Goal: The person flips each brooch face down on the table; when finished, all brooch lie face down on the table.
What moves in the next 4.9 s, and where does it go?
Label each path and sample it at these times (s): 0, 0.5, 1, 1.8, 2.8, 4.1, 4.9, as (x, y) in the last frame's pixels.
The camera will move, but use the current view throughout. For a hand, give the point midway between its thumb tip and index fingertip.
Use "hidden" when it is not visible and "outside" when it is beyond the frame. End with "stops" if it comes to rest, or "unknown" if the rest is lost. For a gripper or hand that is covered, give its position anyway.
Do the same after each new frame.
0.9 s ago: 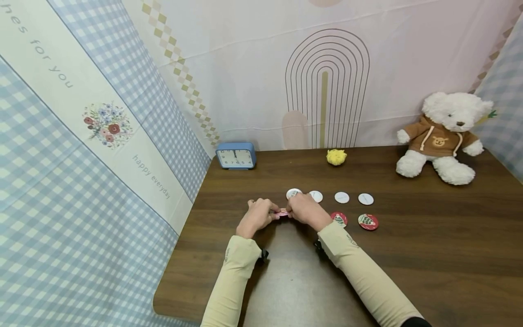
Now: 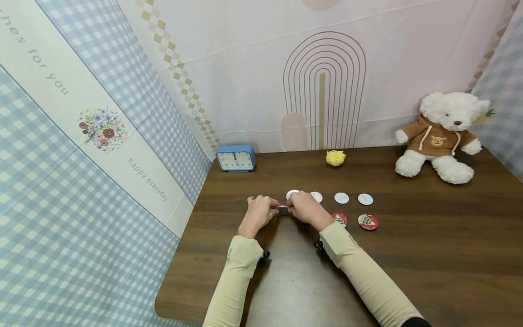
left hand: (281, 211) (282, 209) (283, 210) (286, 213) (288, 213) (297, 210) (304, 218)
right hand: (292, 211) (293, 209) (295, 208) (295, 208) (294, 213) (302, 216) (310, 219)

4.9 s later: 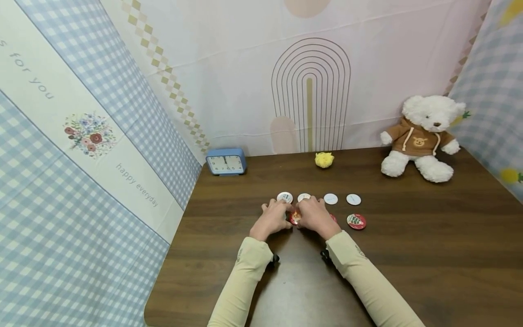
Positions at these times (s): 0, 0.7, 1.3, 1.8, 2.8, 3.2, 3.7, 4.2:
right hand: (300, 220) (300, 221) (302, 215) (304, 212) (305, 210) (303, 212) stops

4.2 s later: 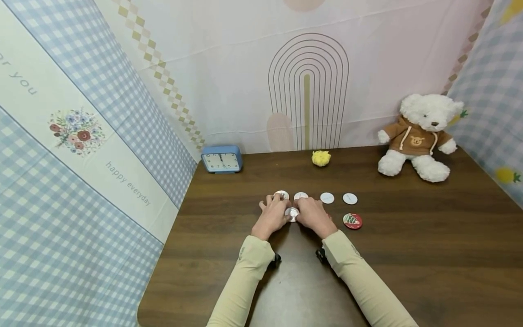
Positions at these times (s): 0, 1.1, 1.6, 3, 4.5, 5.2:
left hand: (293, 213) (301, 211) (312, 212) (320, 224) (320, 213) (319, 211)
right hand: (298, 214) (306, 213) (317, 213) (330, 223) (331, 215) (328, 210)

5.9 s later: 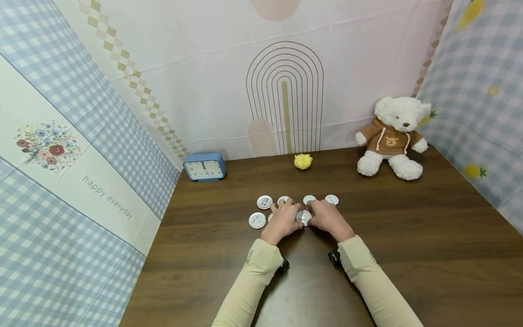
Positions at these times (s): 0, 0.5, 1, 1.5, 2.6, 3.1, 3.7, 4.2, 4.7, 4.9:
left hand: (304, 217) (304, 218) (312, 217) (325, 216) (330, 224) (330, 223) (327, 220) (327, 218) stops
right hand: (311, 218) (310, 219) (315, 218) (329, 218) (340, 225) (337, 226) (335, 223) (335, 220) (336, 217) (335, 215)

